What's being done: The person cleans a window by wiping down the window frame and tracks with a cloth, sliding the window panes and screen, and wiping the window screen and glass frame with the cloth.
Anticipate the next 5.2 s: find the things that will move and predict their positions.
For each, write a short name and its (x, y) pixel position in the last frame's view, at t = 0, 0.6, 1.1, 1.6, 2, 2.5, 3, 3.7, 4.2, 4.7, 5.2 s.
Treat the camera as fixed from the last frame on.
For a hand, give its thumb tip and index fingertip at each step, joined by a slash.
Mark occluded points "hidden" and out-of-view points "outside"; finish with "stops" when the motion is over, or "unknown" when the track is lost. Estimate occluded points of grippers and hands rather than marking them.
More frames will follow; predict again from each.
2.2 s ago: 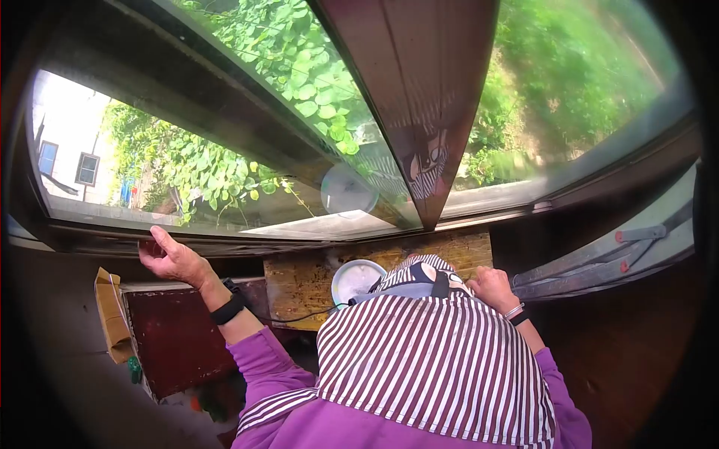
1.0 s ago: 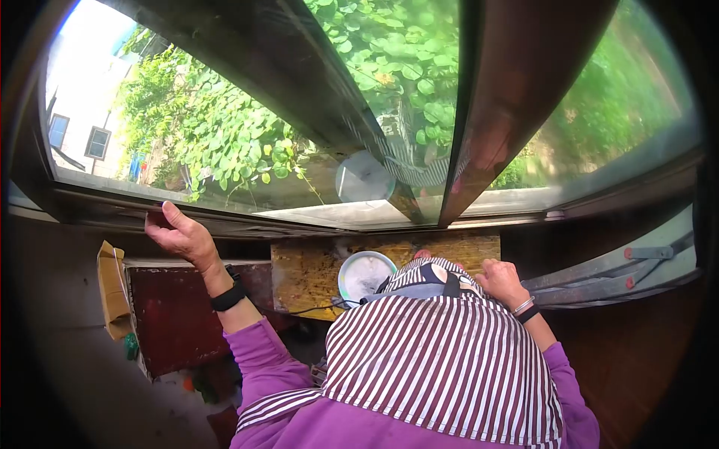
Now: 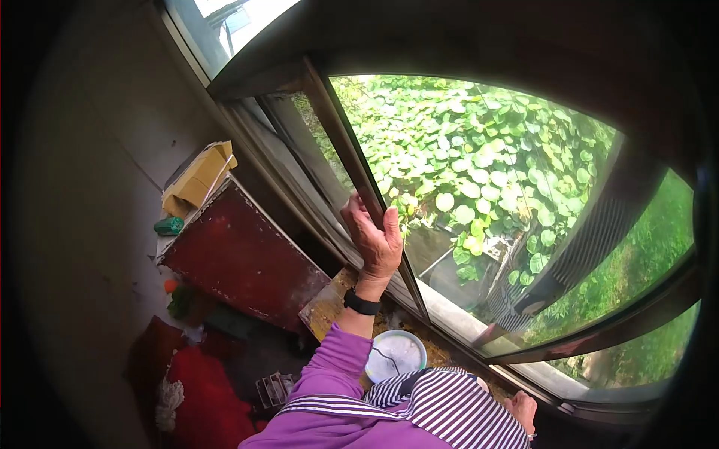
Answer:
purple cleaning cloth: hidden hidden hidden hidden hidden hidden hidden (600, 402) (582, 410) (590, 407) (591, 409)
framed mesh window screen: (318, 157) (331, 172) (347, 195) (415, 198) (460, 207) (529, 220) (578, 232) (572, 263) (559, 266) (560, 268) (565, 279)
left hand: (393, 207)/(362, 193) (415, 214)/(385, 202) (411, 211)/(387, 197) (516, 283)/(483, 252) (574, 333)/(560, 297) (596, 388)/(611, 345) (592, 387)/(616, 353) (451, 318)/(447, 304) (358, 209)/(347, 203) (364, 212)/(347, 204) (375, 220)/(358, 211)
right hand: (508, 403)/(515, 405) (514, 390)/(522, 390) (513, 396)/(521, 398) (519, 385)/(526, 383) (512, 369)/(526, 357) (540, 372)/(558, 364) (553, 373)/(573, 364) (598, 393)/(612, 390) (596, 393)/(607, 397) (598, 394)/(612, 392) (605, 395)/(619, 394)

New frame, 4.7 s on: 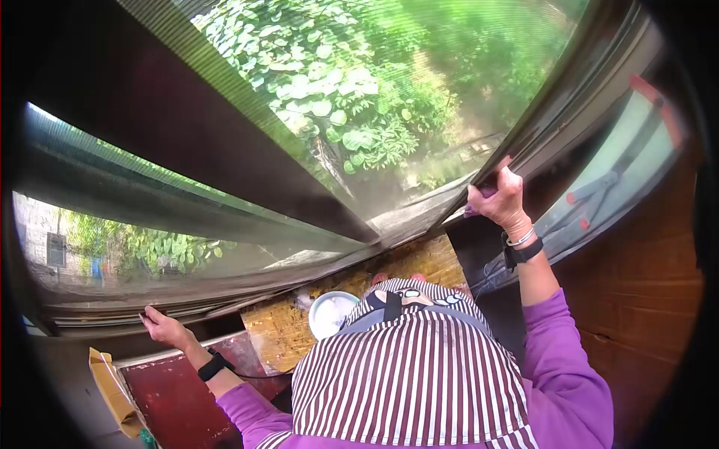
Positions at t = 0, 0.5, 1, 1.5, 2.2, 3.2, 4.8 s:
purple cleaning cloth: (481, 201) (485, 200) (534, 179) (561, 166) (575, 157) (449, 279) (354, 163)
framed mesh window screen: (281, 163) (296, 161) (348, 117) (461, 80) (499, 86) (561, 67) (561, 67)
left hand: (145, 306)/(140, 311) (151, 304)/(146, 308) (182, 294)/(178, 293) (225, 288)/(218, 283) (276, 271)/(259, 256) (230, 282)/(192, 273) (281, 263)/(235, 277)
right hand: (473, 184)/(486, 168) (483, 176)/(500, 157) (539, 143)/(552, 134) (570, 130)/(579, 123) (587, 120)/(596, 117) (454, 271)/(451, 258) (410, 158)/(376, 128)

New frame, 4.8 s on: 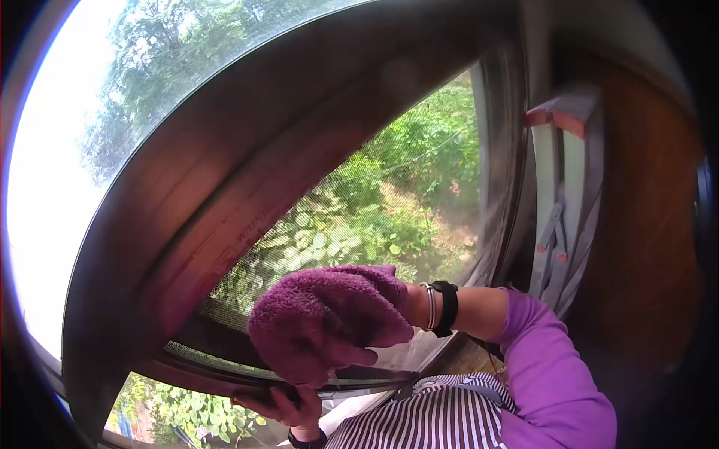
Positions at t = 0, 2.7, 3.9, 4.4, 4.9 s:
purple cleaning cloth: (326, 318) (520, 99) (473, 352) stops
left hand: (295, 382)/(266, 385) (285, 383)/(274, 373) (274, 373)/(256, 360) (398, 369)/(411, 366) (399, 403)/(392, 396)
right hand: (339, 307)/(320, 298) (477, 98)/(482, 78) (530, 323)/(530, 332) (487, 359)/(492, 357) (467, 393)/(464, 389)

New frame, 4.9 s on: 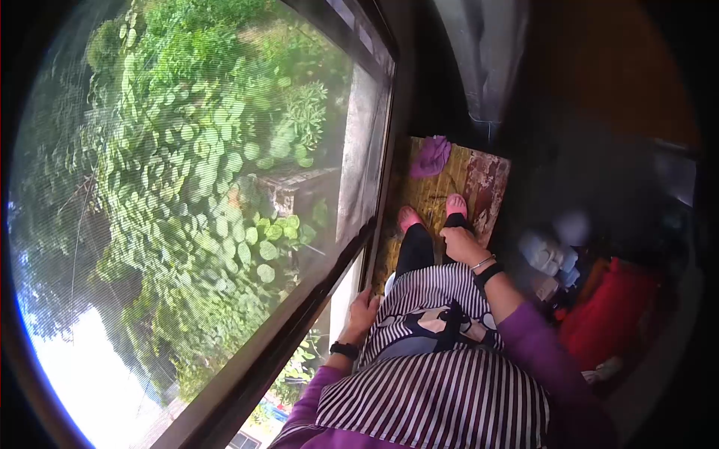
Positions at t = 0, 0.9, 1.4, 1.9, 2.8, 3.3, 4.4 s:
purple cleaning cloth: (430, 156) (428, 150) (432, 147) (323, 207) (371, 173) (384, 79) (372, 213)
left hand: (376, 295)/(365, 284) (415, 272)/(406, 258) (414, 272)/(408, 258) (413, 277)/(409, 263) (413, 270)/(409, 257) (411, 270)/(411, 257) (417, 268)/(412, 257)
right hand: (451, 243)/(444, 238) (435, 159)/(433, 141) (431, 157)/(432, 149) (332, 201)/(327, 188) (362, 182)/(364, 175) (381, 80)/(381, 81) (369, 222)/(373, 225)

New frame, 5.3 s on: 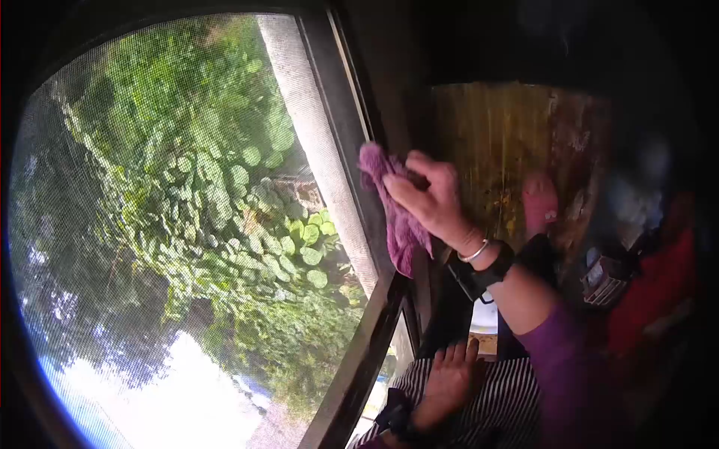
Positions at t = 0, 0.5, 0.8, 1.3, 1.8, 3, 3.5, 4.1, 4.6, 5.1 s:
purple cleaning cloth: (393, 204) (392, 225) (382, 171) (321, 17) outside (387, 223) (373, 63) (359, 76) outside (368, 113)
left hand: (473, 368)/(473, 341) (478, 358)/(474, 336) (479, 358)/(474, 339) (480, 363)/(476, 345) (484, 358)/(476, 340) (480, 356)/(477, 334) (477, 365)/(472, 345) (484, 359)/(480, 337) (492, 357)/(484, 333) (490, 358)/(485, 342)
right hand: (388, 188)/(400, 189) (398, 258)/(388, 250) (395, 184)/(389, 158) (325, 44)/(312, 19) (147, 20)/outside (393, 240)/(390, 232) (364, 85)/(372, 80) (353, 115)/(359, 93) (326, 9)/(327, 3) (362, 148)/(370, 120)

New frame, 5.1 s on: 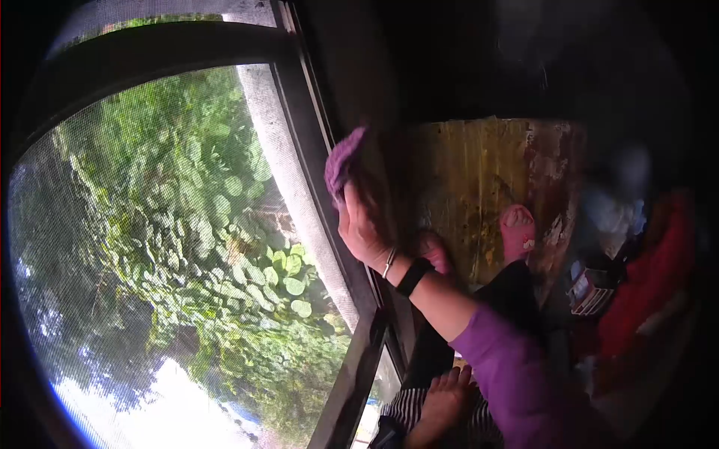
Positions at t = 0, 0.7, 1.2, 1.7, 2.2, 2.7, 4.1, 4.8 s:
purple cleaning cloth: (343, 164) (385, 289) (370, 259) (335, 291) (373, 306) outside (427, 310) hidden
left hand: (472, 387)/(466, 373) (466, 396)/(461, 389) (466, 392)/(465, 377) (464, 394)/(466, 379) (463, 390)/(461, 379) (403, 443)/(402, 436) (361, 415)/(369, 405) unknown
right hand: (338, 200)/(345, 172) (375, 307)/(384, 310) (377, 299)/(373, 292) (350, 291)/(342, 281) (385, 335)/(382, 330) outside (423, 325)/(421, 314) unknown

